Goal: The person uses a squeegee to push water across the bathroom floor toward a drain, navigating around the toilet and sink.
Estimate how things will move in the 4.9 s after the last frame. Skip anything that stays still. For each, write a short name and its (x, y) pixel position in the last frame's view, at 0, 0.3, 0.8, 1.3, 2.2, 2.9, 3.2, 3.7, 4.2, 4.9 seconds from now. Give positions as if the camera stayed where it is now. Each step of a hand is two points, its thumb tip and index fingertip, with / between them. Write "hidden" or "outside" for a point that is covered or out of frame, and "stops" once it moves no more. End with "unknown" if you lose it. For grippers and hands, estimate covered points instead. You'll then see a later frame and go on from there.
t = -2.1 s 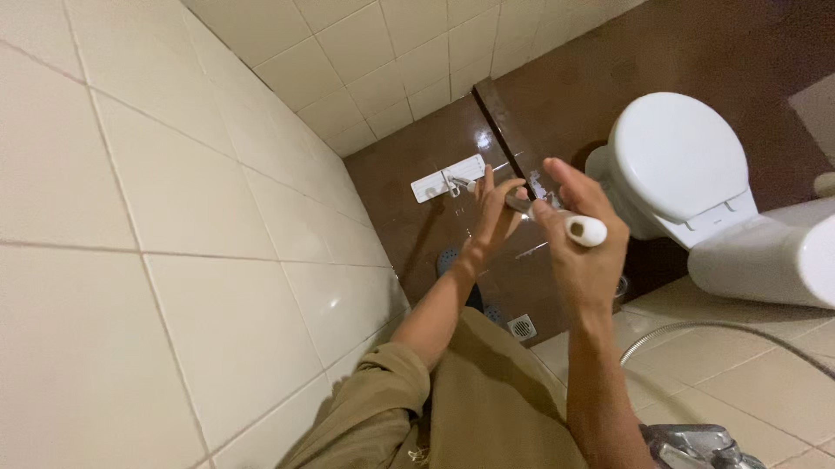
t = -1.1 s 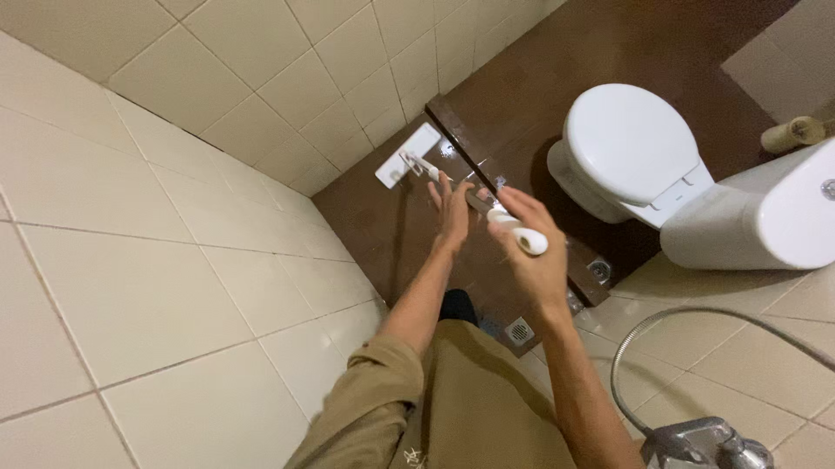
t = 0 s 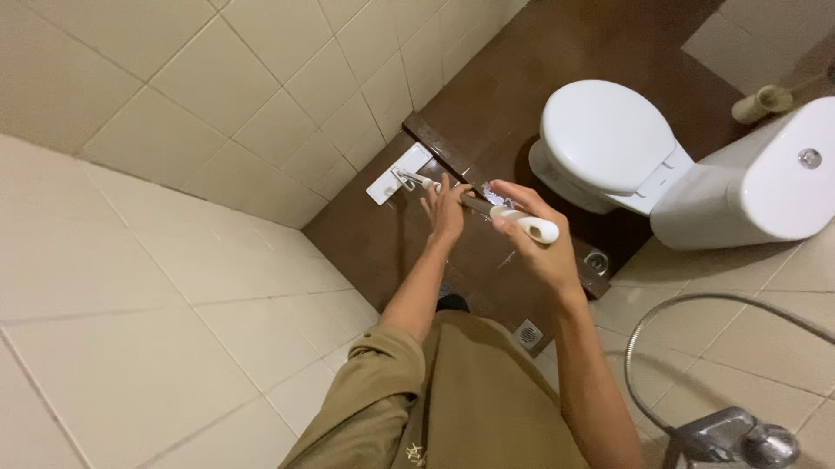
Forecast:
white flat-head squeegee mop with metal pole: (453, 194) (428, 169) (439, 179) (504, 206) (650, 315) (559, 242) (487, 203) (491, 220) (640, 327) (702, 372)
left hand: (469, 194)/(471, 185) (441, 189)/(449, 177) (441, 205)/(455, 191) (515, 236)/(538, 215) (628, 330)/(657, 324) (539, 265)/(574, 253) (480, 226)/(506, 209) (480, 237)/(504, 218) (607, 326)/(630, 311) (657, 360)/(680, 353)
right hand: (497, 222)/(497, 185) (465, 191)/(468, 158) (502, 199)/(514, 179) (624, 200)/(658, 185) (739, 287)/(825, 255) (687, 251)/(780, 230) (573, 214)/(628, 186) (582, 250)/(630, 222) (817, 399)/outside outside

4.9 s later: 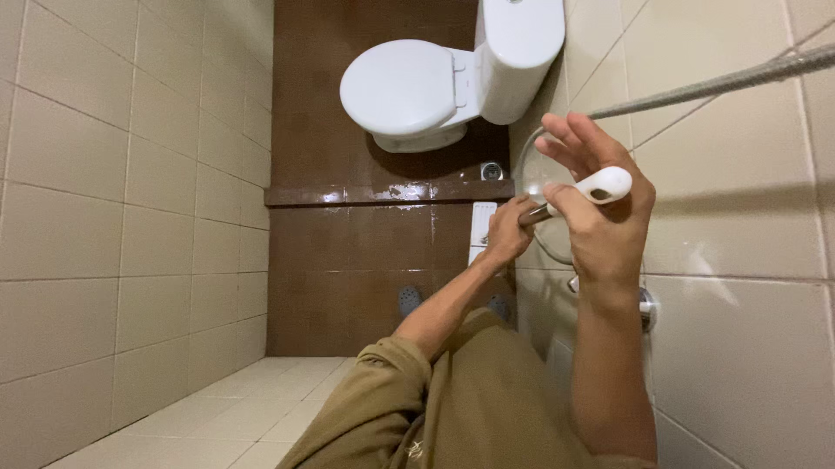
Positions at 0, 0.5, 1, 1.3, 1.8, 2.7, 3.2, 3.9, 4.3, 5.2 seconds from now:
white flat-head squeegee mop with metal pole: (526, 218) (404, 220) (300, 240) (303, 244) (440, 229) (515, 216) (378, 219) (320, 245) (408, 231) (549, 229)
left hand: (530, 223)/(537, 204) (421, 227)/(433, 211) (329, 245)/(337, 226) (336, 248)/(338, 231) (463, 231)/(464, 211) (518, 222)/(531, 203) (398, 230)/(405, 204) (345, 247)/(350, 225) (426, 235)/(435, 211) (551, 226)/(552, 209)
right hand: (556, 191)/(572, 117) (432, 195)/(443, 134) (310, 230)/(307, 182) (324, 238)/(317, 191) (485, 202)/(502, 129) (559, 194)/(573, 116) (401, 199)/(405, 133) (352, 245)/(355, 190) (455, 218)/(475, 143) (580, 221)/(582, 150)

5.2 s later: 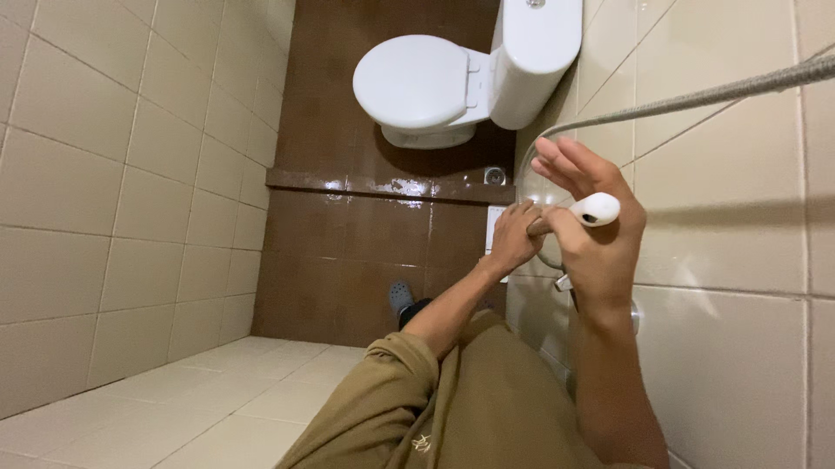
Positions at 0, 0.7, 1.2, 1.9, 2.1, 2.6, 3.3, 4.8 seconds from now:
white flat-head squeegee mop with metal pole: (535, 228) (418, 206) (310, 207) (290, 221) (320, 215) (452, 215) (514, 237) (326, 410)
left hand: (541, 229)/(543, 212) (441, 215)/(449, 199) (335, 217)/(349, 187) (319, 233)/(320, 206) (349, 225)/(354, 196) (479, 225)/(488, 208) (526, 246)/(540, 240) (367, 403)/(373, 415)
right hand: (559, 213)/(567, 142) (457, 179)/(480, 112) (335, 192)/(338, 136) (303, 209)/(313, 168) (330, 196)/(338, 142) (488, 186)/(508, 105) (563, 191)/(594, 163) outside

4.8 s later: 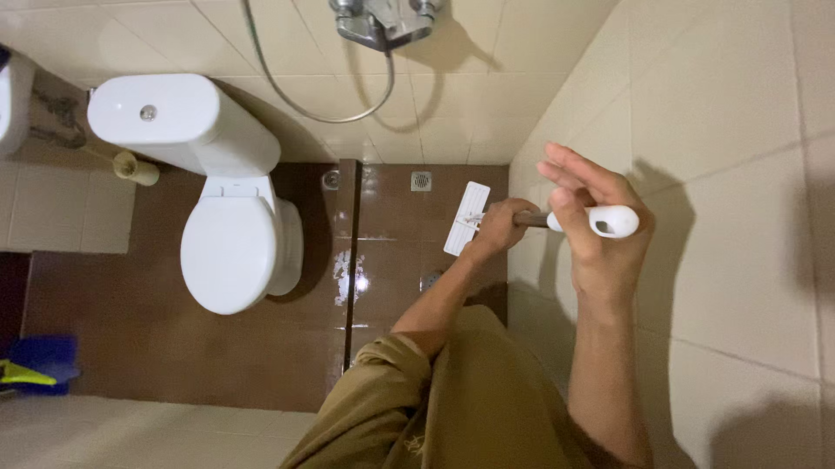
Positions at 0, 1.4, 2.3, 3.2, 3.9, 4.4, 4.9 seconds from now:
white flat-head squeegee mop with metal pole: (519, 218) (556, 386) (538, 352) (506, 301) (521, 351) (483, 304) (489, 328)
left hand: (525, 218)/(536, 211) (547, 346)/(558, 325) (531, 328)/(533, 305) (518, 289)/(512, 266) (529, 328)/(524, 312) (494, 298)/(493, 289) (505, 307)/(497, 295)
right hand: (555, 190)/(568, 158) outside/(665, 449) outside/(598, 435) (511, 389)/(520, 371) (571, 438)/(576, 400) (489, 388)/(497, 371) (518, 400)/(524, 375)

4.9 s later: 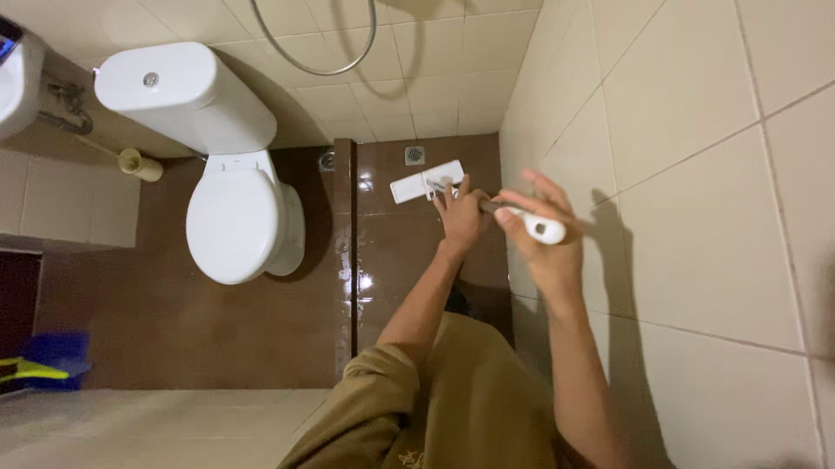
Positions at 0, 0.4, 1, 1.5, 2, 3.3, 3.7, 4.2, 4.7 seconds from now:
white flat-head squeegee mop with metal pole: (478, 203) (471, 219) (420, 191) (392, 202) (360, 201) (360, 184) (390, 199) (465, 266) (467, 251)
left hand: (496, 206)/(488, 199) (494, 213)/(484, 213) (444, 200)/(439, 191) (431, 202)/(423, 205) (399, 201)/(399, 197) (388, 196)/(390, 190) (415, 215)/(425, 202) (486, 274)/(503, 260) (476, 254)/(490, 249)
right hand: (501, 218)/(506, 201) (502, 214)/(504, 204) (421, 229)/(424, 210) (400, 184)/(401, 147) (333, 221)/(341, 190) (330, 220)/(346, 194) (388, 232)/(415, 201) (503, 300)/(543, 279) (473, 310)/(495, 280)

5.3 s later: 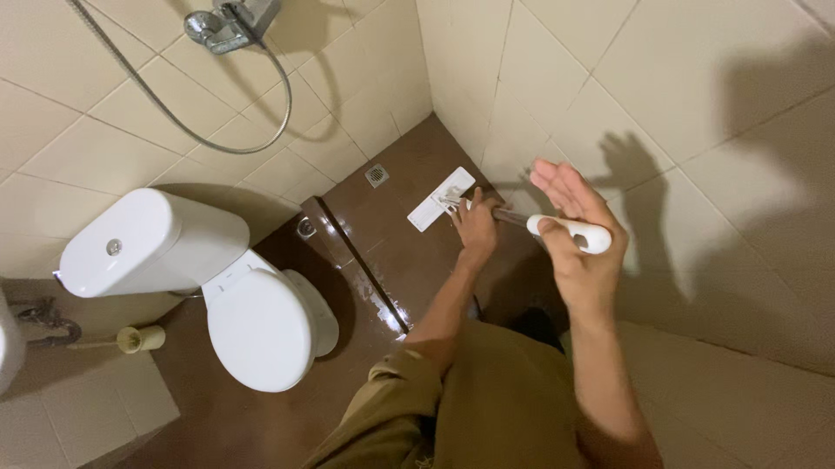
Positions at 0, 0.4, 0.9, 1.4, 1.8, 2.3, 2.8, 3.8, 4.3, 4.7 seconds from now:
white flat-head squeegee mop with metal pole: (492, 212) (475, 174) (495, 143) (491, 114) (504, 110) (520, 100) (484, 114) (422, 185) (412, 222) (382, 229)
left hand: (497, 222)/(501, 206) (486, 181)/(483, 176) (504, 155)/(494, 148) (498, 123)/(489, 120) (504, 131)/(498, 122) (516, 120)/(509, 108) (494, 126)/(485, 126) (444, 178)/(433, 181) (439, 202)/(428, 206) (411, 213)/(403, 213)
right hand: (546, 221)/(553, 164) (525, 182)/(571, 122) (538, 157)/(545, 111) (540, 133)/(544, 112) (559, 108)/(558, 87) (569, 56)/(570, 32) (528, 129)/(528, 111) (452, 205)/(446, 188) (415, 201)/(409, 187) (390, 263)/(384, 249)

